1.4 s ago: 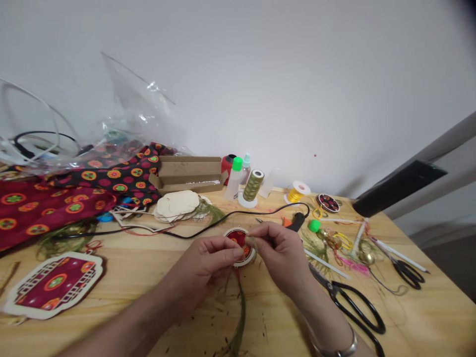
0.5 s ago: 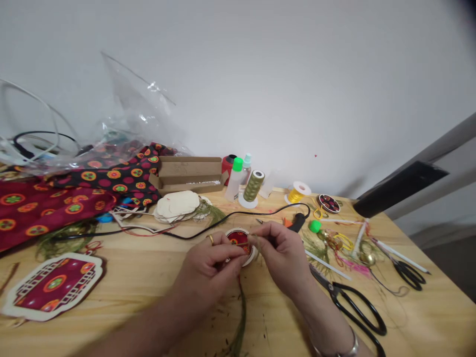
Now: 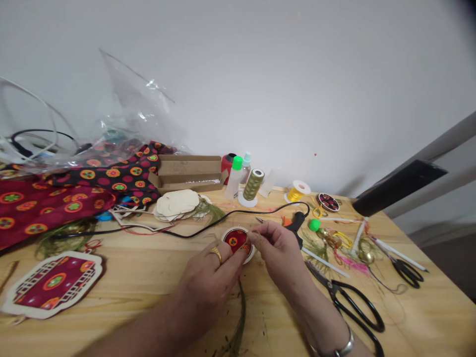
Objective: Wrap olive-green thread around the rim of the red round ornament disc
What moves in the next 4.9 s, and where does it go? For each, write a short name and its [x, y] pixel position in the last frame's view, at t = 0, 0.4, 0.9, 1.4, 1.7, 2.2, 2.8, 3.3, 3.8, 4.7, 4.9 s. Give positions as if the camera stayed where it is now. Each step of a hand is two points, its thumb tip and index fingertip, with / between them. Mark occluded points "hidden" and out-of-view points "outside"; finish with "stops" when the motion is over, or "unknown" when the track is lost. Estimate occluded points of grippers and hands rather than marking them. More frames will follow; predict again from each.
thin olive-green thread: [248, 242] [249, 241] [252, 237] [243, 248] [244, 248] [243, 246] [241, 247] [241, 248] [243, 249] [235, 238] [230, 241]
left hand: [238, 260]/[251, 249] [238, 262]/[253, 247] [223, 234]/[227, 247] [242, 252]/[246, 222] [247, 256]/[252, 234] [243, 249]/[250, 251] [245, 247]/[247, 250] [244, 250]/[246, 253] [245, 251]/[248, 255] [236, 237]/[236, 237] [233, 234]/[231, 237]
right hand: [249, 234]/[251, 238] [250, 234]/[249, 239] [253, 232]/[256, 238] [247, 242]/[248, 248] [246, 243]/[244, 249] [247, 243]/[244, 248] [244, 245]/[244, 250] [240, 244]/[245, 246] [241, 243]/[250, 250] [246, 242]/[243, 250] [235, 261]/[232, 269]

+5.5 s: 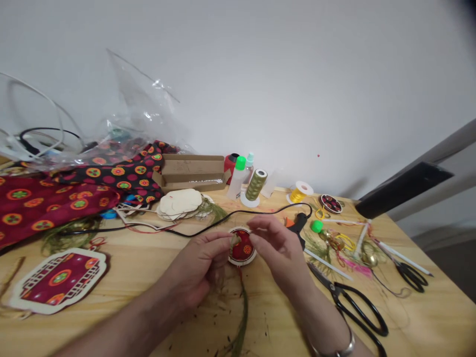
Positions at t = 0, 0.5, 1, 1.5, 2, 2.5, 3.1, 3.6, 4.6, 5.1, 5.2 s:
thin olive-green thread: [235, 241] [244, 246] [247, 245] [248, 243] [247, 245] [241, 244] [244, 243] [252, 235] [251, 242] [248, 247] [249, 247]
left hand: [242, 240]/[242, 243] [247, 248]/[250, 253] [250, 247]/[254, 247] [249, 246]/[256, 246] [249, 249]/[254, 250] [246, 244]/[250, 249] [245, 242]/[248, 252] [244, 240]/[247, 245] [231, 231]/[235, 221] [248, 245]/[256, 244] [248, 247]/[255, 246]
right hand: [253, 241]/[249, 232] [241, 241]/[245, 246] [248, 237]/[253, 249] [249, 236]/[254, 247] [248, 238]/[252, 247] [241, 245]/[244, 246] [244, 239]/[248, 248] [255, 231]/[255, 236] [249, 236]/[256, 245] [246, 242]/[251, 249] [245, 243]/[251, 248]

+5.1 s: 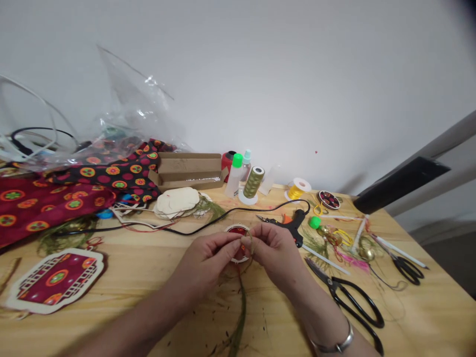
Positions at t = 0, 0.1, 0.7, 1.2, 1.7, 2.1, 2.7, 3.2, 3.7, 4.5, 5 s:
thin olive-green thread: [245, 244] [246, 244] [246, 248] [247, 249] [240, 239] [240, 233] [231, 236] [240, 244] [244, 245] stops
left hand: [245, 243]/[254, 241] [245, 244]/[252, 243] [246, 246]/[247, 252] [246, 247]/[244, 255] [243, 243]/[244, 244] [238, 235]/[240, 236] [232, 234]/[224, 242] [241, 241]/[242, 247] [246, 248]/[251, 250] [246, 245]/[248, 252] [244, 244]/[243, 251]
right hand: [243, 240]/[248, 246] [242, 240]/[248, 245] [242, 244]/[250, 249] [241, 245]/[250, 249] [242, 238]/[239, 245] [245, 239]/[244, 254] [230, 285]/[233, 296] [237, 243]/[241, 238] [242, 236]/[246, 243] [245, 237]/[247, 241] [251, 237]/[251, 239]

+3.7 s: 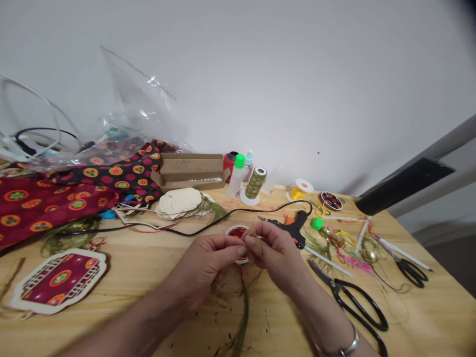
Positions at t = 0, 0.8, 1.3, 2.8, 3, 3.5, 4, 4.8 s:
thin olive-green thread: [247, 246] [247, 244] [250, 244] [252, 242] [253, 238] [249, 242] [247, 250] [242, 248]
left hand: [249, 249]/[254, 251] [249, 246]/[251, 253] [247, 245]/[246, 252] [243, 262]/[251, 255] [226, 229]/[227, 244] [239, 239]/[241, 222] [252, 254]/[244, 225] [244, 251]/[255, 234]

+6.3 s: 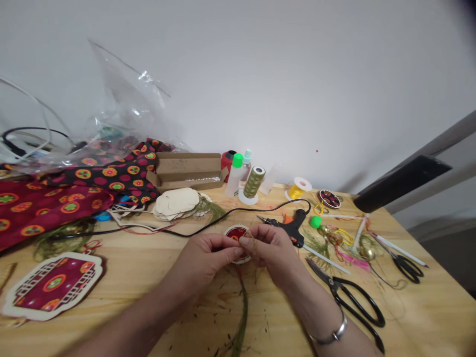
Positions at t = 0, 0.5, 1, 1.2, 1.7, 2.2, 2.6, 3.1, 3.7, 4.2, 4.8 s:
thin olive-green thread: [242, 246] [243, 237] [230, 238] [230, 237] [238, 245] [244, 247] [244, 246] [244, 245] [245, 244] [241, 239] [241, 243]
left hand: [247, 248]/[249, 250] [244, 246]/[245, 248] [237, 236]/[235, 238] [234, 237]/[230, 241] [244, 248]/[236, 262] [247, 251]/[242, 263] [245, 250]/[243, 260] [247, 250]/[245, 258] [247, 248]/[246, 258] [242, 244]/[243, 258] [245, 246]/[248, 255]
right hand: [241, 239]/[247, 244] [246, 229]/[245, 241] [235, 262]/[237, 277] [230, 281]/[231, 292] [239, 239]/[241, 241] [242, 238]/[241, 242] [242, 238]/[246, 245] [243, 237]/[246, 244] [245, 235]/[248, 241] [239, 241]/[241, 248] [242, 239]/[244, 244]

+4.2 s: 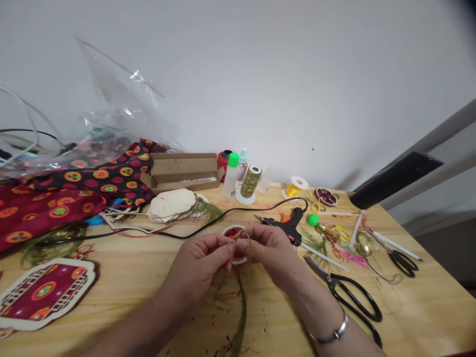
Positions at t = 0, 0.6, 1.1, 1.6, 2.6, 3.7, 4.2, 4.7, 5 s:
thin olive-green thread: [238, 240] [238, 243] [246, 235] [252, 244] [240, 242] [239, 246] [238, 246] [236, 246] [236, 238]
left hand: [239, 245]/[240, 258] [241, 246]/[245, 255] [237, 242]/[241, 247] [246, 268]/[257, 276] [238, 241]/[248, 235] [241, 246]/[244, 254] [242, 246]/[243, 255] [239, 246]/[240, 253] [236, 243]/[238, 249]
right hand: [236, 242]/[237, 248] [239, 240]/[241, 244] [249, 230]/[250, 235] [252, 223]/[258, 233] [237, 240]/[247, 247] [237, 243]/[242, 245] [239, 240]/[244, 246] [236, 241]/[241, 247] [237, 235]/[234, 243]

